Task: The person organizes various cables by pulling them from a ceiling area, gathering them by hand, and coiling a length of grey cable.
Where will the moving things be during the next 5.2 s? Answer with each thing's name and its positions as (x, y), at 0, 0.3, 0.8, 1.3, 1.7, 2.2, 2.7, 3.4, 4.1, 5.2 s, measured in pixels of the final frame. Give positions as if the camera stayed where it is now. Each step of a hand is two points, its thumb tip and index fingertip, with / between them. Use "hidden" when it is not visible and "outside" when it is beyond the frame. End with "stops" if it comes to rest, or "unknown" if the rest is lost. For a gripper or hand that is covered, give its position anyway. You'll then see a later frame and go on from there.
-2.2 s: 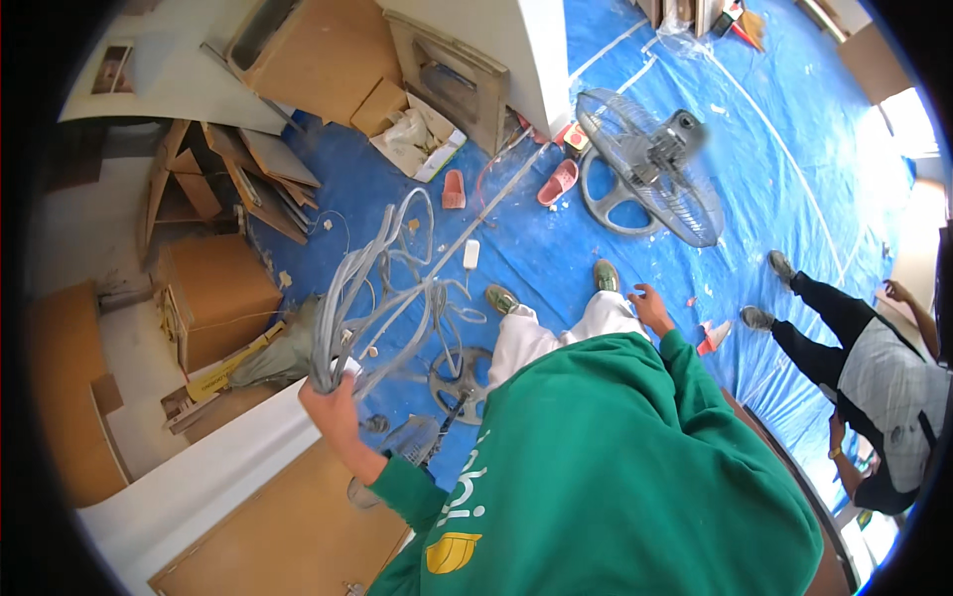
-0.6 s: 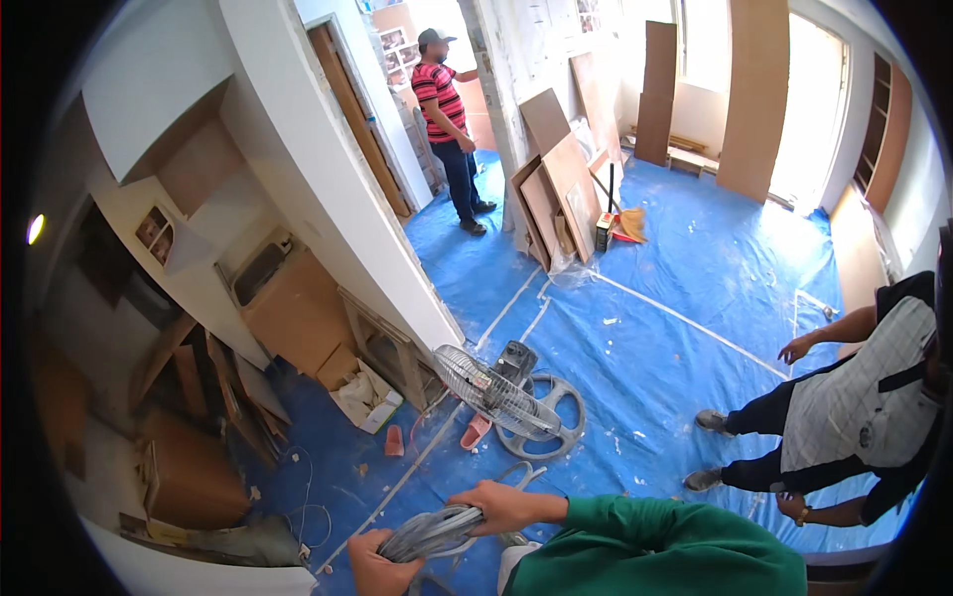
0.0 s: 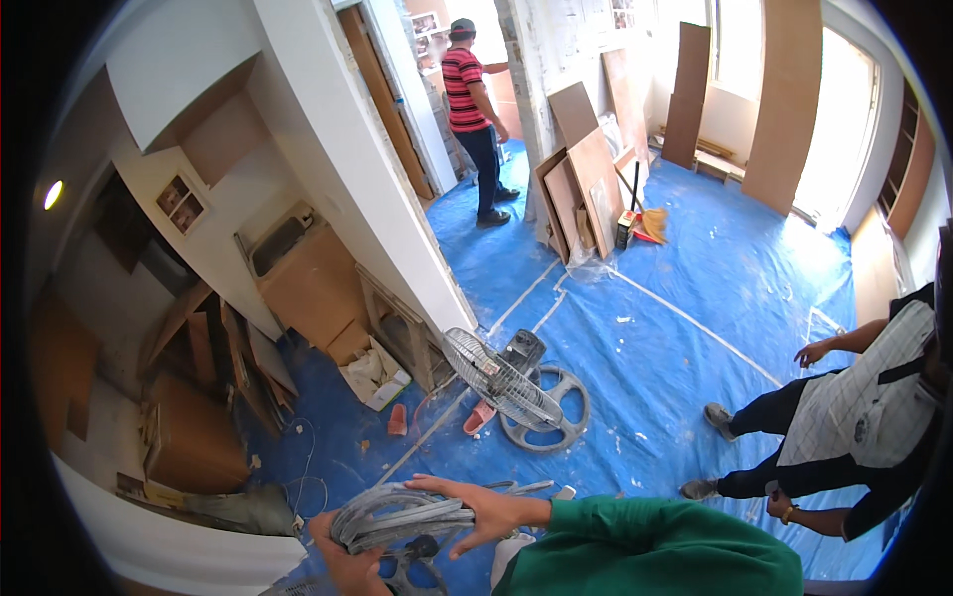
grey extension cable bundle: (395, 516) (406, 517) (411, 440) (352, 464) (343, 483) (260, 498) (282, 552) (372, 541) (419, 563) (408, 533)
left hand: (381, 543)/(338, 508) (393, 537)/(362, 498) (365, 467)/(345, 421) (462, 543)/(391, 500) (441, 535)/(411, 523) (364, 523)/(346, 521) (321, 549)/(311, 543) (357, 556)/(366, 529) (430, 570)/(405, 532) (360, 573)/(322, 561)
right hand: (455, 549)/(419, 483) (435, 552)/(399, 500) (404, 484)/(393, 459) (380, 557)/(357, 517) (380, 578)/(343, 524) (463, 585)/(413, 497) (420, 579)/(374, 488) (440, 552)/(415, 521) (448, 561)/(418, 545) (473, 581)/(422, 477)

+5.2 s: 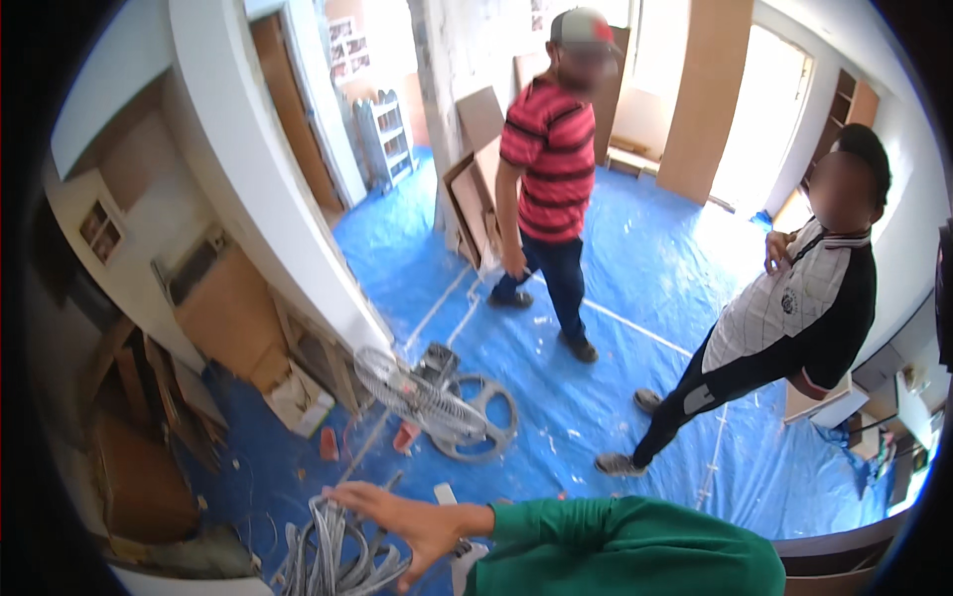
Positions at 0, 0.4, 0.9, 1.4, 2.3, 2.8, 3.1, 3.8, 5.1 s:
grey extension cable bundle: (340, 554) (323, 549) (291, 568) (262, 474) (226, 530) (209, 498) (198, 479) (199, 483) (145, 478)
left hand: outside/(272, 590) (275, 595)/(237, 587) (245, 545)/(184, 522) (260, 507)/(187, 427) outside/(236, 539) (244, 534)/(231, 525) (218, 508)/(207, 501) (216, 508)/(197, 487) (131, 481)/(127, 475)
right hand: (409, 594)/(337, 499) outside/(319, 509) outside/(291, 499) (373, 560)/(301, 489) (261, 543)/(245, 508) (225, 509)/(218, 484) (212, 497)/(203, 470) (222, 516)/(208, 471) (277, 497)/(284, 466)

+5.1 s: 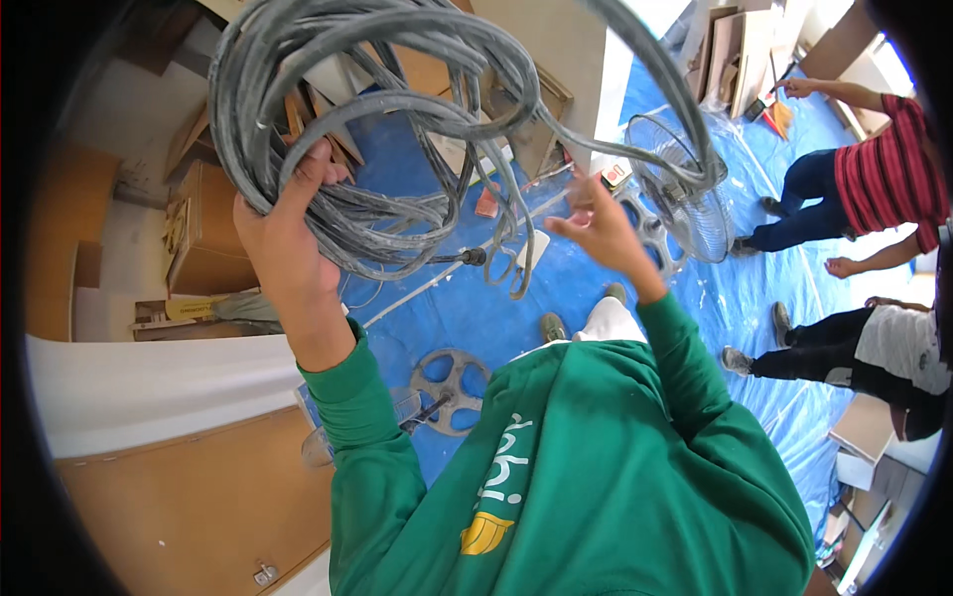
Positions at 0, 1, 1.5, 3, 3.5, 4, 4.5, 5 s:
grey extension cable bundle: (365, 142) (386, 138) (399, 149) (514, 178) (525, 205) (552, 229) (556, 264) (563, 288)
left hand: (321, 145)/(305, 138) (360, 187)/(352, 187) (434, 220)/(410, 187) (507, 254)/(486, 219) (513, 263)/(487, 235) (534, 292)/(516, 259) (531, 306)/(533, 286) (516, 316)/(521, 299)
right hand: (555, 227)/(576, 191) (463, 203)/(474, 177) (432, 205)/(450, 156) (552, 168)/(535, 143) (583, 283)/(612, 249) (639, 260)/(664, 179) (624, 293)/(603, 230) (656, 301)/(641, 241)

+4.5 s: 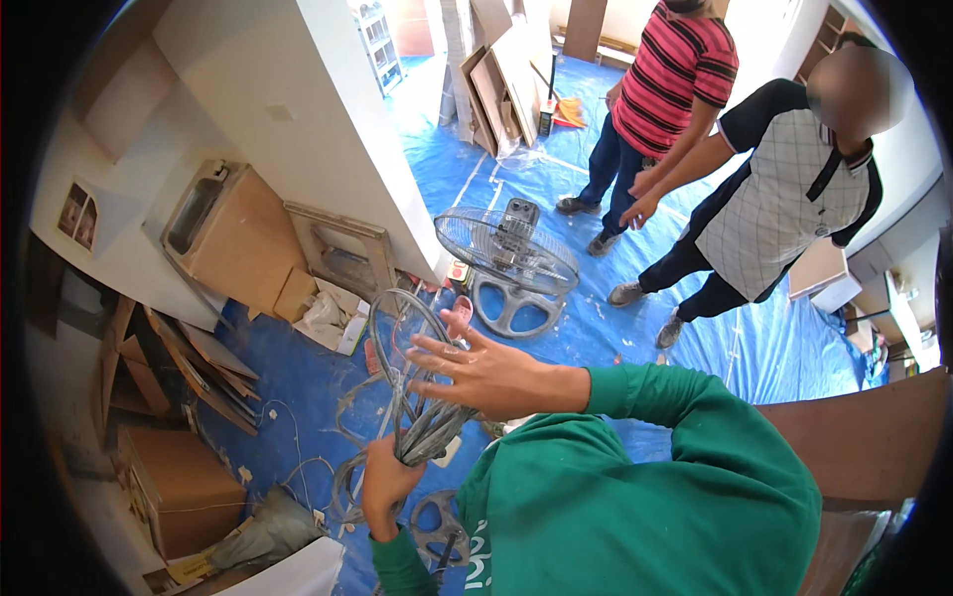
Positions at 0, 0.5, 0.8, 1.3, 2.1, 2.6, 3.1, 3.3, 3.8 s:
grey extension cable bundle: (421, 414) (438, 429) (440, 427) (408, 413) (306, 420) (234, 332) (208, 286) (198, 266) (175, 269)
left hand: (424, 457)/(416, 441) (417, 473)/(413, 458) (416, 475)/(410, 460) (400, 476)/(385, 459) (329, 475)/(285, 471) (247, 392)/(216, 395) (233, 338)/(215, 330) (221, 316)/(205, 303) (191, 310)/(178, 285)
right hand: (477, 409)/(421, 383) (511, 392)/(463, 362) (498, 382)/(476, 367) (468, 384)/(441, 346) (329, 398)/(306, 355) (246, 286)/(246, 266) (216, 245)/(218, 225) (188, 245)/(202, 204) (170, 298)/(193, 224)

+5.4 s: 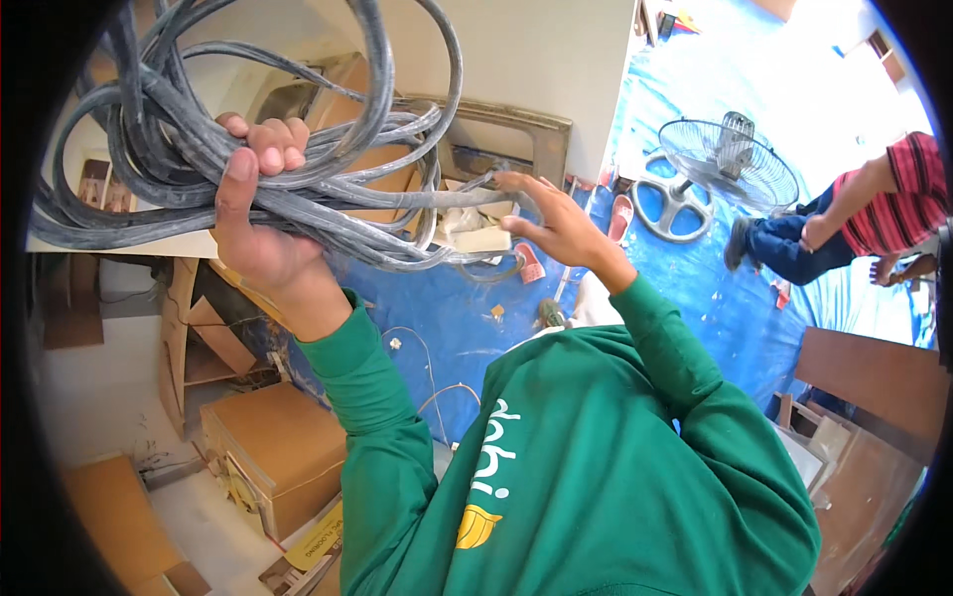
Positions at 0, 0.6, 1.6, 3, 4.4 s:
grey extension cable bundle: (253, 171) (343, 153) (370, 145) (245, 219) (204, 150)
left hand: (243, 161)/(242, 122) (311, 139)/(319, 120) (331, 146)/(342, 130) (215, 252)/(218, 241) (183, 158)/(190, 147)
right hand: (511, 223)/(505, 177) (489, 183)/(491, 185) (531, 148)/(538, 122) (325, 169)/(306, 174) (289, 178)/(300, 174)

